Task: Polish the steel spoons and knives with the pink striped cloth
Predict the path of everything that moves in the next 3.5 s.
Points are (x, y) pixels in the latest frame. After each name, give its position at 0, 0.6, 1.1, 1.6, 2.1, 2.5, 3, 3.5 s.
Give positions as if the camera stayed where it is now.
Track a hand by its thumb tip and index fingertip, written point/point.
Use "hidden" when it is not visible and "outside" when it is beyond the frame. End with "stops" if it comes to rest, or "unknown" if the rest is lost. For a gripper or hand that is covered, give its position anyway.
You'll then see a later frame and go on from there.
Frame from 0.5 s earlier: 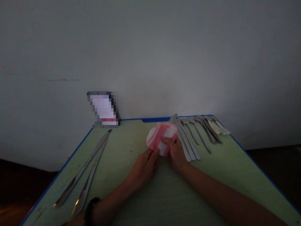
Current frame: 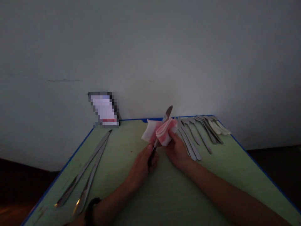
steel table knife: (159, 135) (164, 138) (163, 141) (163, 141) (162, 140) stops
left hand: (153, 145)/(156, 159) (161, 152)/(163, 144) (162, 155)/(160, 143) (162, 154)/(163, 145) (162, 152)/(163, 146) (161, 152)/(162, 157) (160, 151)/(159, 157) (160, 150)/(159, 159)
right hand: (170, 130)/(166, 129) (170, 133)/(167, 133) (166, 133)/(163, 134) (166, 133)/(161, 133) (166, 135)/(159, 134) (167, 132)/(159, 133) (167, 132)/(163, 133) (168, 131)/(163, 131)

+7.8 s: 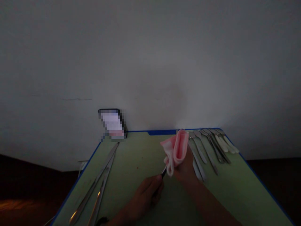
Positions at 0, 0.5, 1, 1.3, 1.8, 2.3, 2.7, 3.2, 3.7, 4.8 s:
pink and white striped cloth: (175, 149) (177, 150) (178, 150) (161, 162) (185, 141) (161, 161) (187, 138) (164, 156) (199, 133) hidden
steel table knife: (169, 164) (169, 158) (172, 162) (166, 159) (175, 161) (167, 161) (178, 158) (169, 156) (184, 164) (178, 157)
left hand: (162, 177)/(159, 197) (162, 175)/(160, 193) (164, 178)/(162, 193) (162, 179)/(158, 193) (164, 183)/(168, 170) (160, 179)/(162, 182) (163, 179)/(166, 174) (161, 177)/(165, 182) (171, 193)/(178, 194) (169, 186)/(169, 200)

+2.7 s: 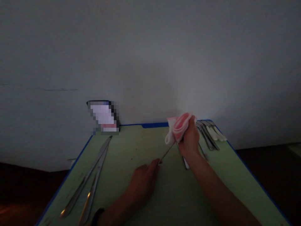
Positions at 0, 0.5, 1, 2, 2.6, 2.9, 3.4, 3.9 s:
pink and white striped cloth: (180, 127) (157, 145) (191, 121) hidden (144, 148) (145, 149) (180, 124) (159, 136)
steel table knife: (171, 148) (162, 146) (177, 151) (171, 146) (163, 135) (163, 135) (175, 147) (164, 146)
left hand: (157, 167)/(160, 163) (155, 165)/(159, 170) (164, 178)/(171, 179) (162, 172)/(163, 185) (153, 164)/(153, 181) (153, 164)/(154, 177) (161, 176)/(159, 187) (158, 162)/(157, 174)
right hand: (193, 117)/(183, 122) (169, 131)/(162, 138) (195, 116)/(191, 121) unknown

